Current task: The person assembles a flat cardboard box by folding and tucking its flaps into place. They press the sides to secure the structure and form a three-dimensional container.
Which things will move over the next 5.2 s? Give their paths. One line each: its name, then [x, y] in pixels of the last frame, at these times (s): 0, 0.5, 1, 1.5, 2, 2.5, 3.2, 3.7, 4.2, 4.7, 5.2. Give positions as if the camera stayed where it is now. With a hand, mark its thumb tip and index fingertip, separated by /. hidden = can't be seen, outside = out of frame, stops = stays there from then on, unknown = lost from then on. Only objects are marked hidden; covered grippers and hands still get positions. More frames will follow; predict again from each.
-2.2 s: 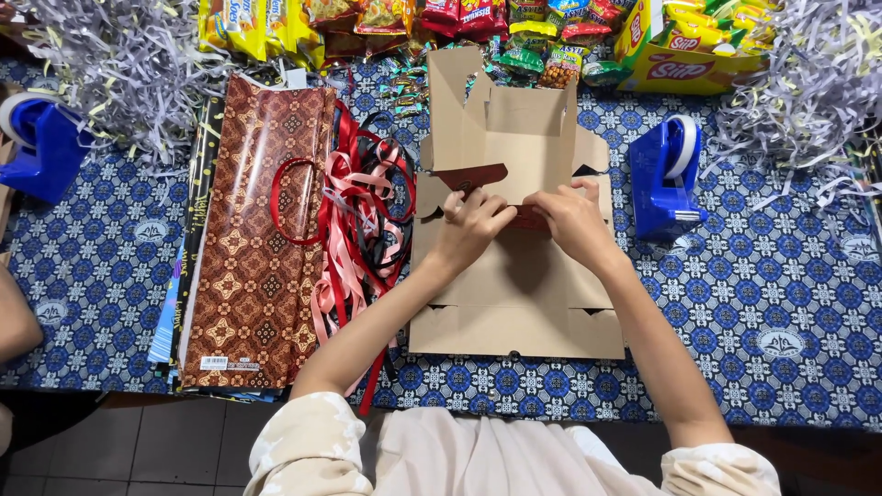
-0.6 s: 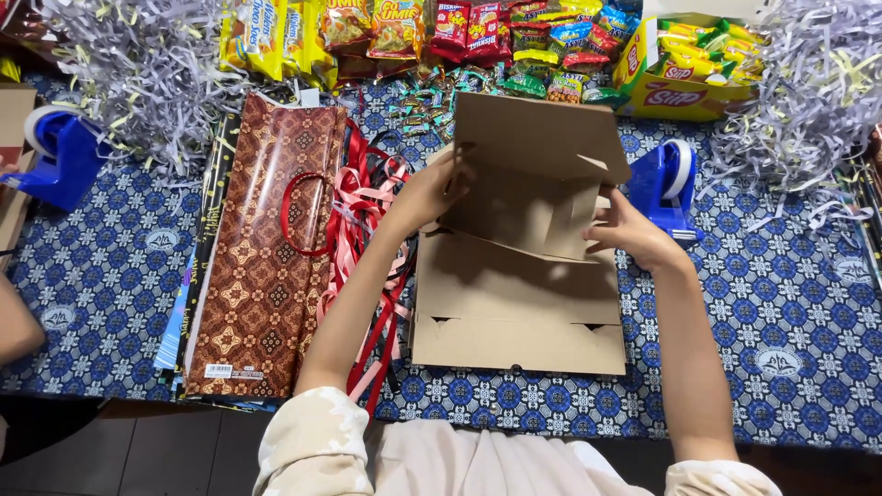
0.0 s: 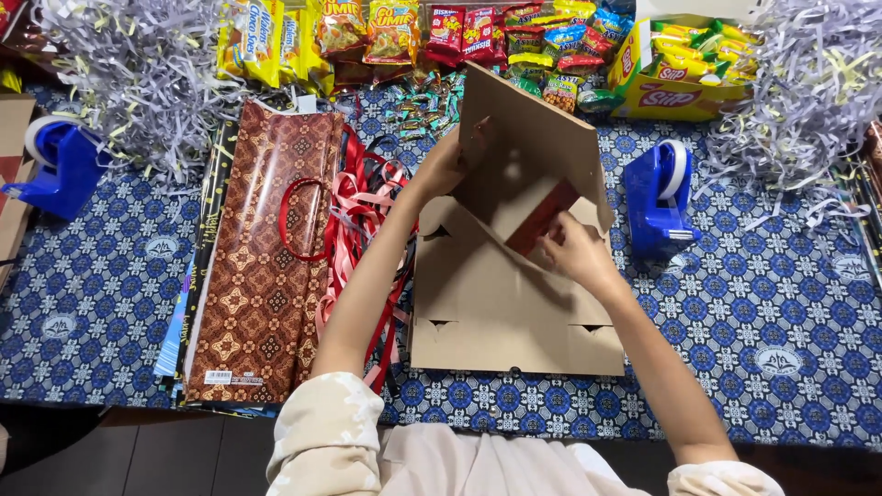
left hand: [468, 157]/[489, 128] [494, 175]/[501, 141] [519, 269]/[525, 210] [497, 243]/[511, 227] [508, 236]/[502, 232] [510, 232]/[504, 238] [513, 227]/[514, 219] [511, 223]/[510, 221] [473, 273]/[482, 250] [492, 232]/[483, 230] [488, 230]/[484, 228]
right hand: [545, 242]/[553, 239] [525, 249]/[528, 230] [529, 242]/[532, 215] [573, 251]/[606, 203] [560, 249]/[563, 253] [548, 249]/[553, 243] [538, 230]/[540, 228] [527, 232]/[523, 226] stops

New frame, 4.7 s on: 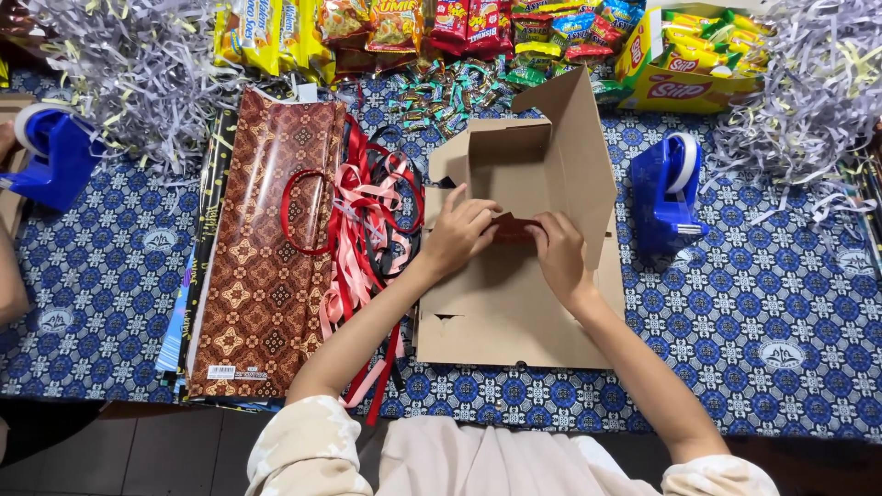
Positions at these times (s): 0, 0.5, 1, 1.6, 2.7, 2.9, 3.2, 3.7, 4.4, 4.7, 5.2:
brown cardboard box with red exterior: [520, 182] [519, 181] [518, 180] [524, 181] [520, 183] [524, 195] [522, 219] stops
left hand: [500, 226]/[490, 224] [496, 224]/[491, 222] [500, 222]/[494, 220] [496, 214]/[490, 214] [529, 251]/[522, 227] [479, 190]/[479, 179] [485, 194]/[461, 167] [479, 167]/[487, 185] [476, 167]/[469, 160] [477, 178]/[459, 163] [466, 166]/[467, 152]
right hand: [530, 225]/[532, 223] [528, 225]/[531, 225] [532, 226]/[535, 212] [537, 221]/[542, 226] [534, 228]/[541, 230] [566, 218]/[572, 238] [570, 218]/[577, 243] [582, 205]/[578, 199] [559, 189]/[562, 155] [555, 185]/[556, 164] [564, 177]/[564, 155]

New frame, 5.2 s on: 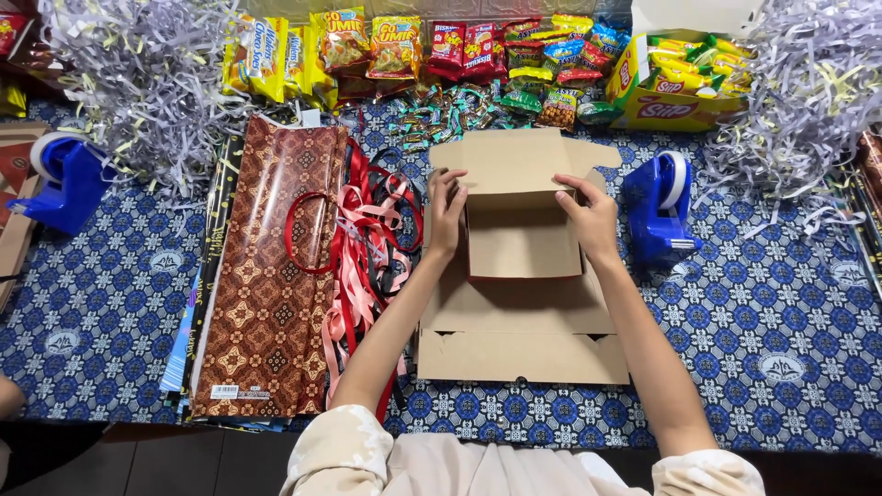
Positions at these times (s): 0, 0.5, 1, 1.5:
left hand: [464, 186]/[464, 173] [476, 205]/[482, 184] [465, 202]/[461, 169] [463, 208]/[470, 182]
right hand: [559, 195]/[558, 174] [564, 215]/[560, 175] [569, 192]/[562, 172] [566, 212]/[581, 165]

